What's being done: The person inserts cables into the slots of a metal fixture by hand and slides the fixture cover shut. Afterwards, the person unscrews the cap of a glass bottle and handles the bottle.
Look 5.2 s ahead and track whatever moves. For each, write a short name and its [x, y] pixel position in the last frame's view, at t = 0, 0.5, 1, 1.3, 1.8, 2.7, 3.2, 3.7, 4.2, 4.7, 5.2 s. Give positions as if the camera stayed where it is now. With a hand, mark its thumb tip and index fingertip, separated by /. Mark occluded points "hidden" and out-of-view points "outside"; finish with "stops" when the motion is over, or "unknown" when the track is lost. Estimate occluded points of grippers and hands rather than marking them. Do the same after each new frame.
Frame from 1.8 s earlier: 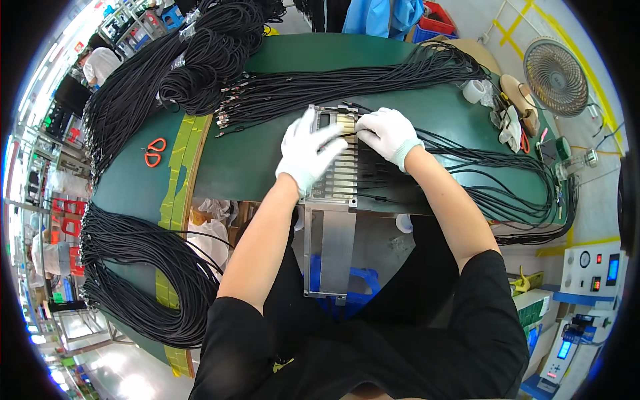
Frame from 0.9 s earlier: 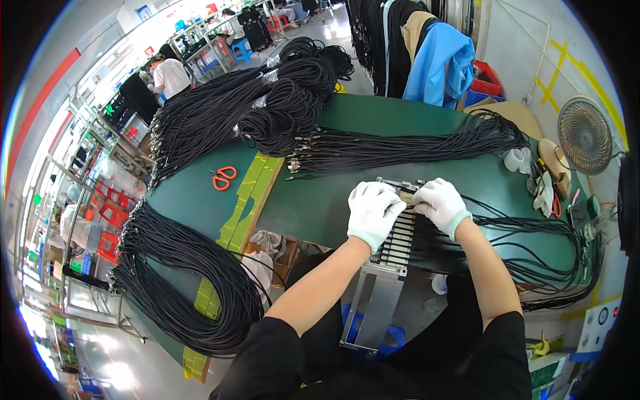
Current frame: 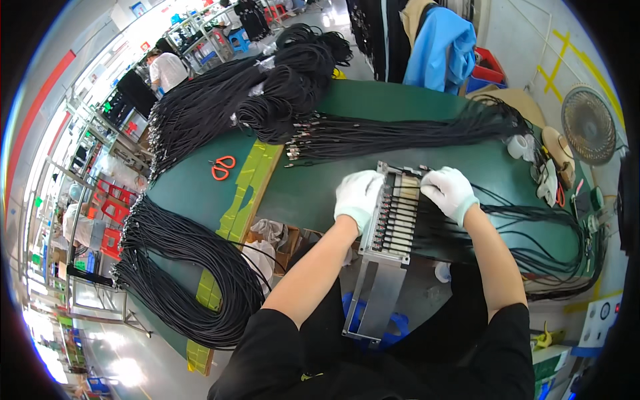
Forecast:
black cable with metal plug: hidden hidden hidden hidden [425, 168] [411, 184] [408, 183] [409, 182] [412, 178] [416, 186] [418, 185]
left hand: [378, 180]/[377, 180] [374, 176]/[375, 176] [383, 184]/[384, 180] [406, 206]/[404, 188] [402, 204]/[404, 189] [390, 182]/[383, 183] [385, 178]/[379, 182] [374, 172]/[370, 178] [367, 170]/[367, 168] [378, 176]/[379, 175] [407, 203]/[403, 182]
right hand: [423, 187]/[426, 187] [420, 184]/[423, 186] [422, 189]/[425, 190] [418, 189]/[422, 188] [430, 172]/[434, 170] [419, 189]/[421, 185] [413, 191]/[413, 184] [418, 185]/[416, 183] [421, 182]/[424, 179] [423, 188]/[425, 186] [421, 182]/[425, 175]

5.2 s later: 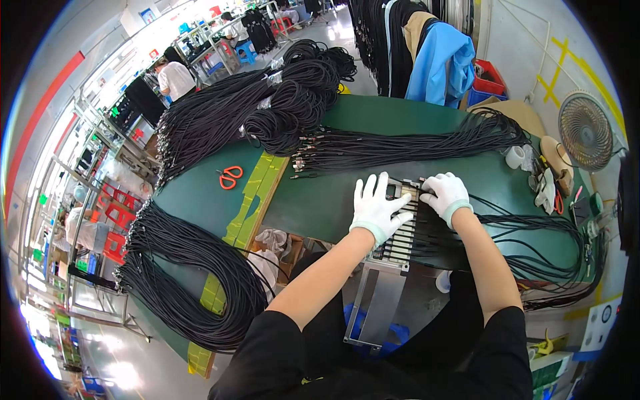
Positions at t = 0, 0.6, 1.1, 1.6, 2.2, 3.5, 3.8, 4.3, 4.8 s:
black cable with metal plug: hidden [425, 184] [404, 195] [417, 191] [415, 194] hidden hidden hidden hidden
black cable with metal plug: hidden hidden hidden hidden [422, 181] [405, 188] [413, 188] stops
left hand: [409, 216]/[405, 196] [390, 193]/[384, 190] [392, 194]/[391, 191] [379, 187]/[375, 186] [373, 187]/[375, 185] [396, 192]/[390, 189] [380, 181]/[374, 187] [376, 180]/[372, 180] [373, 183]/[375, 182]
right hand: [423, 196]/[427, 189] [431, 191]/[431, 186] [408, 204]/[407, 192] [423, 195]/[423, 189] [423, 193]/[425, 192] [413, 195]/[414, 191] [420, 195]/[422, 187] [420, 188]/[420, 185] [422, 187]/[420, 187]

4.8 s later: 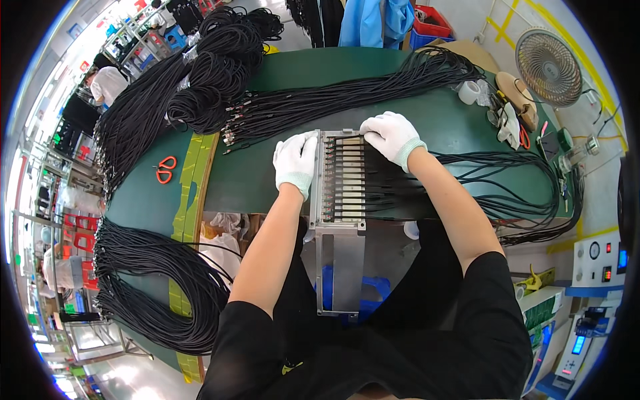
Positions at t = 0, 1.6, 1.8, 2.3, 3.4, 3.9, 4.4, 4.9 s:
hinged metal fixture cover: [345, 272] [338, 291] [360, 160] [348, 178] stops
black cable with metal plug: [359, 137] [375, 137] hidden hidden hidden hidden hidden hidden
left hand: [312, 139]/[315, 137] [320, 140]/[324, 133] [321, 139]/[324, 134] [313, 141]/[316, 133] [321, 125]/[318, 118] [337, 138]/[330, 128] [328, 140]/[321, 128] [330, 141]/[322, 130]
right hand: [368, 134]/[366, 134] [351, 283]/[335, 279] [372, 144]/[377, 120] [345, 250]/[344, 204] outside/[454, 355] unknown

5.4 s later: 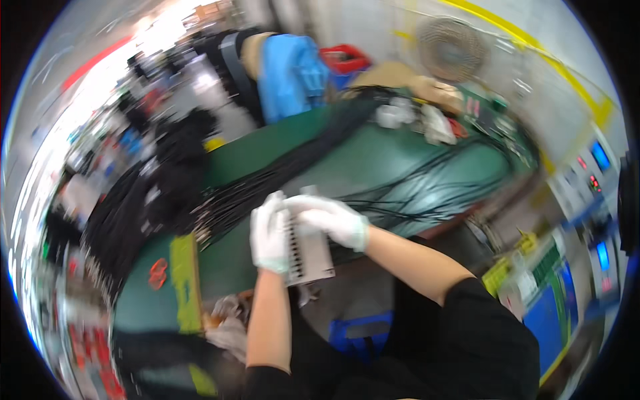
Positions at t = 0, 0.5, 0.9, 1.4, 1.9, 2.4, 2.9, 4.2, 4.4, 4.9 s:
clear glass bottle: [514, 108] [514, 108] [514, 108] [511, 114] [509, 119] [421, 240] [409, 280] [371, 281] [370, 290] [364, 319]
silver metal bottle cap: [522, 88] [522, 88] [522, 88] [522, 92] [527, 98] [429, 204] [464, 200] [405, 153] stops
metal tea strainer insert: hidden hidden hidden hidden hidden hidden [411, 274] [390, 225] [412, 136] [403, 148]
white work glove: [332, 218] [327, 239] [338, 191] [352, 178] stops
left hand: [278, 215]/[274, 199] [241, 204]/[252, 203] [295, 162]/[302, 166] [225, 195]/[215, 178] [401, 210]/[372, 163] [435, 255]/[394, 217] [415, 307]/[388, 265] [386, 303]/[351, 260] [384, 312]/[349, 270] [369, 309]/[343, 258]
right hand: [300, 220]/[284, 205] [307, 226]/[269, 214] [493, 131]/[502, 127] [500, 102]/[517, 103] [501, 129]/[505, 106] [441, 259]/[418, 177] [457, 228]/[432, 178] [418, 221]/[417, 212] [405, 151]/[404, 147] [403, 151]/[405, 131]

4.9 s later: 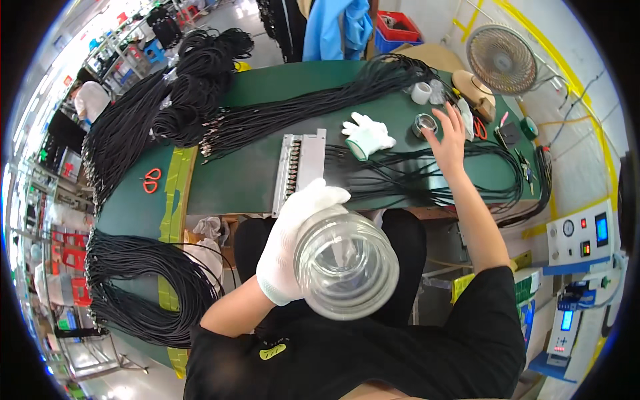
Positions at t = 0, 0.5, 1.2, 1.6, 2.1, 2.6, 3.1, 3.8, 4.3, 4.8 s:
clear glass bottle: [342, 260] outside hidden hidden hidden hidden hidden hidden hidden hidden
left hand: [346, 259]/[339, 201] [342, 287]/[307, 221] [299, 300]/[244, 322] [273, 299]/[182, 348] unknown
right hand: [425, 130]/[434, 112] [371, 230]/[368, 228] [365, 233]/[367, 228] stops

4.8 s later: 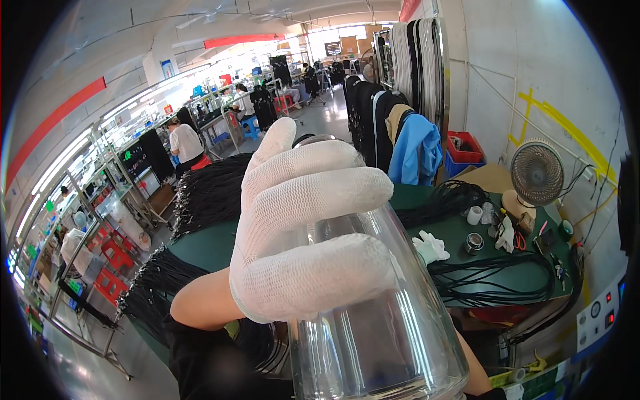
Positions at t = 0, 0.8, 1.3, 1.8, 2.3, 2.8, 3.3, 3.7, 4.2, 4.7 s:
clear glass bottle: [368, 295] [367, 303] [366, 309] [370, 305] [372, 333] [373, 322] [387, 334] [393, 337] [396, 332] [391, 331]
metal tea strainer insert: [475, 240] [475, 240] [475, 240] [475, 240] [475, 240] [494, 230] [444, 219] [346, 292] [283, 304] [250, 304]
left hand: [389, 268]/[392, 257] [380, 288]/[389, 273] [376, 291]/[396, 292] [376, 274]/[399, 278] [383, 297]/[411, 305] [391, 355]/[384, 295] [391, 358]/[385, 316] [399, 359]/[395, 316] [396, 357]/[392, 312] [389, 356]/[383, 312]
right hand: [412, 323]/[415, 320] [412, 322]/[415, 320] [411, 321]/[414, 319] [411, 320]/[414, 318] [411, 324]/[414, 322] [470, 256]/[474, 246] [455, 251]/[456, 233] [407, 339]/[393, 322] [414, 333]/[403, 304] [473, 251]/[470, 230]

